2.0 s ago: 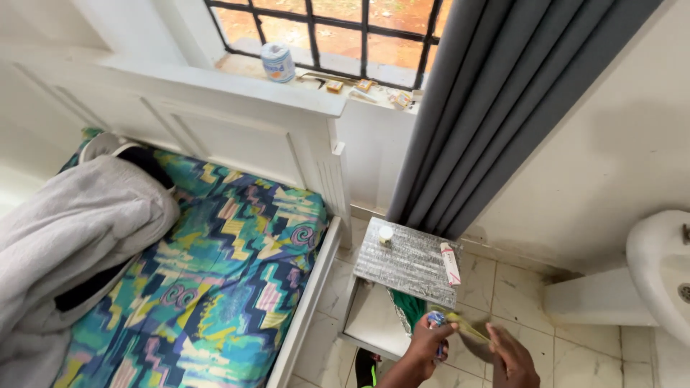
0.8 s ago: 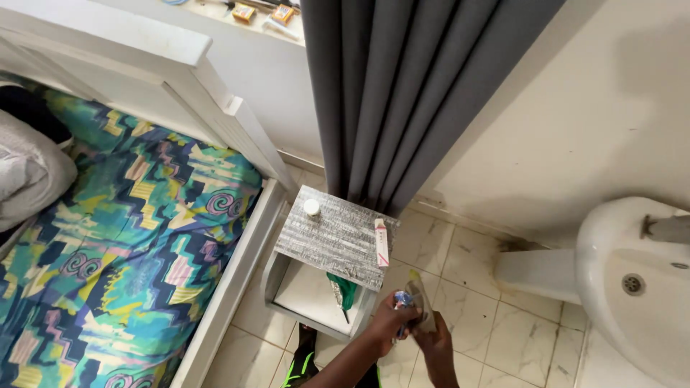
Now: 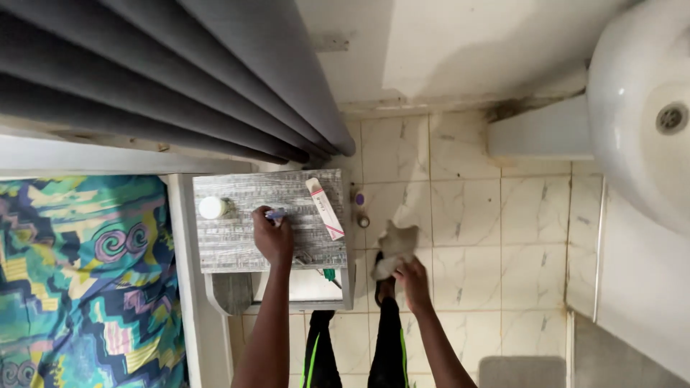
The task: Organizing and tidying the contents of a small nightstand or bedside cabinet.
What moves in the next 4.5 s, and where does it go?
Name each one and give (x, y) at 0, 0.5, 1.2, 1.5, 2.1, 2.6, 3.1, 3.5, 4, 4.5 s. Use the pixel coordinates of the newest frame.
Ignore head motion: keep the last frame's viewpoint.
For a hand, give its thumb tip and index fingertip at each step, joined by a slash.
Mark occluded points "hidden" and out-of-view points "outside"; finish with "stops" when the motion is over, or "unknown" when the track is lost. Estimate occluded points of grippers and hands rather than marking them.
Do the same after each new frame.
beige-green cleaning cloth: (396, 246) (360, 174) (367, 249) (357, 191) (358, 203) (355, 151) (368, 245) (365, 239) (366, 227) (369, 228)
small blue plastic packet: (276, 216) (288, 198) (286, 192) (287, 192) (288, 192) (287, 192) (290, 189) (288, 190) (290, 194) (325, 173)
white and pink ointment box: (325, 209) (325, 209) (325, 209) (325, 209) (325, 209) (325, 209) (325, 209) (325, 209) (325, 209) (338, 177)
left hand: (282, 217)/(269, 210) (292, 200)/(282, 192) (291, 196)/(280, 185) (293, 196)/(282, 186) (291, 195)/(281, 185) (289, 197)/(279, 184) (292, 194)/(281, 183) (293, 194)/(280, 182) (306, 187)/(289, 184) (336, 180)/(310, 160)
right hand: (401, 261)/(398, 252) (352, 193)/(349, 197) (364, 268)/(359, 272) (355, 209)/(353, 213) (356, 226)/(355, 233) (354, 167)/(348, 174) (365, 257)/(362, 255) (361, 250)/(360, 250) (360, 242)/(361, 256) (361, 242)/(357, 248)

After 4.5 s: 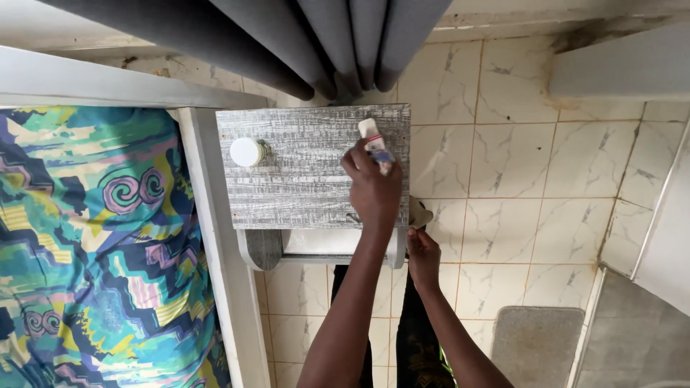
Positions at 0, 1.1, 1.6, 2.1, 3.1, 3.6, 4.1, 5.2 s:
beige-green cleaning cloth: (418, 213) (395, 104) (434, 175) (424, 244) (423, 241) (422, 233) (437, 217) (399, 252)
small blue plastic packet: (382, 157) (349, 264) (389, 177) (301, 196) (355, 245) (309, 250) (265, 256) (290, 345)
white and pink ointment box: (374, 143) (365, 237) (399, 153) (379, 174) stops
left hand: (395, 165)/(363, 139) (369, 267)/(347, 247) (397, 188)/(378, 158) (310, 190)/(310, 172) (355, 239)/(361, 224) (331, 216)/(336, 204) (275, 243)/(261, 240) (299, 338)/(288, 333)
right hand: (409, 230)/(402, 235) (406, 135)/(412, 115) (428, 195)/(420, 204) (435, 248)/(424, 238) (429, 247)/(419, 239) (427, 242)/(418, 239) (415, 242)/(415, 236) (393, 280)/(394, 263)

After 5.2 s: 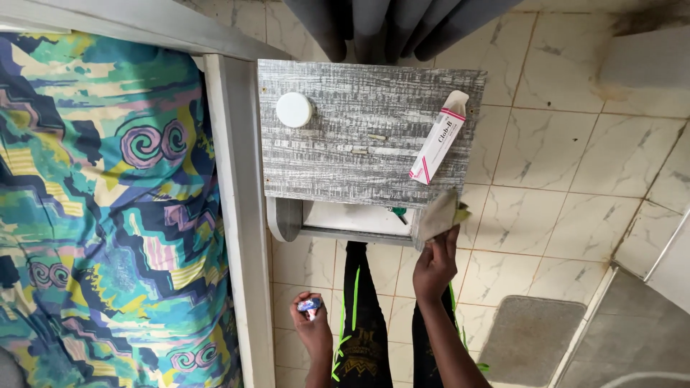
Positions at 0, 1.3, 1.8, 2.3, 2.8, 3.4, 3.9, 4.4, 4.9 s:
beige-green cleaning cloth: (441, 214) (240, 171) (264, 239) (273, 269) (266, 295) (218, 235) (227, 99) (271, 120) (249, 199)
small blue plastic packet: (310, 306) (267, 319) (269, 318) (267, 303) (229, 289) (195, 170) (203, 165) (207, 162) (207, 160)
left hand: (320, 300)/(309, 294) (274, 311)/(265, 309) (275, 308)/(266, 307) (262, 294)/(269, 284) (243, 277)/(262, 267) (197, 228)/(198, 215) (230, 120)/(222, 91) (271, 135)/(268, 120) (250, 219)/(252, 204)
right hand: (432, 243)/(435, 226) (248, 195)/(238, 184) (280, 255)/(265, 251) (275, 281)/(286, 274) (208, 319)/(193, 288) (203, 174)/(184, 165) (214, 172)/(199, 159) (223, 171)/(202, 157) (222, 170)/(200, 155)

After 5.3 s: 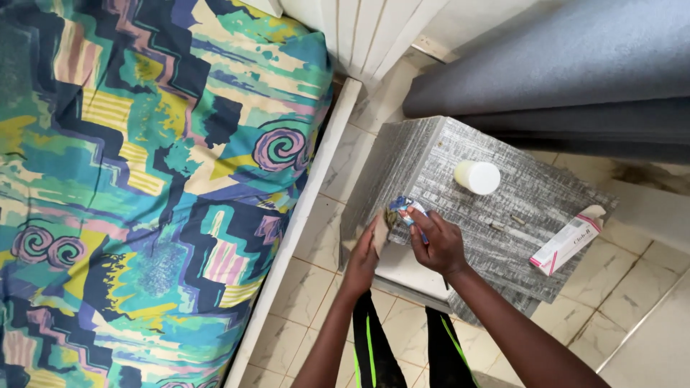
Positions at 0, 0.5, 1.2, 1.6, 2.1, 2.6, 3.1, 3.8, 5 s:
beige-green cleaning cloth: (379, 228) (437, 133) (373, 197) (341, 247) (359, 250) (365, 247) (338, 278) (346, 253) (349, 262)
small blue plastic packet: (406, 210) (407, 214) (394, 216) (392, 214) (392, 210) (391, 216) (394, 211) (389, 217) (409, 221)
left hand: (377, 239)/(376, 216) (432, 147)/(433, 123) (371, 206)/(372, 193) (347, 240)/(347, 233) (365, 274)/(361, 252) (370, 255)/(367, 235) (340, 279)/(336, 273) (342, 250)/(346, 248) (346, 256)/(351, 245)
right hand: (414, 228)/(412, 209) (414, 232)/(412, 214) (407, 230)/(400, 211) (405, 226)/(398, 209) (405, 223)/(399, 203) (403, 229)/(398, 209) (403, 223)/(398, 204) (400, 228)/(394, 211) (416, 235)/(416, 214)

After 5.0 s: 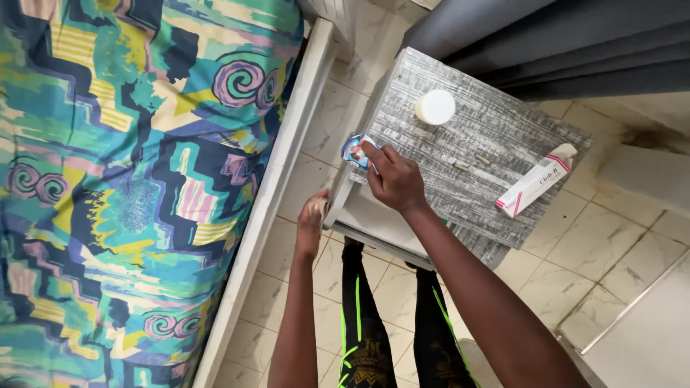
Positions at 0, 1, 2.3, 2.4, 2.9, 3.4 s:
beige-green cleaning cloth: (322, 209) (426, 344) outside outside outside outside
small blue plastic packet: (359, 151) outside outside outside (563, 257) (567, 222)
left hand: (317, 203)/(324, 193) (417, 331)/(420, 318) outside outside outside outside
right hand: (371, 166)/(364, 142) outside outside outside (584, 250)/(589, 243) (617, 243)/(640, 225)

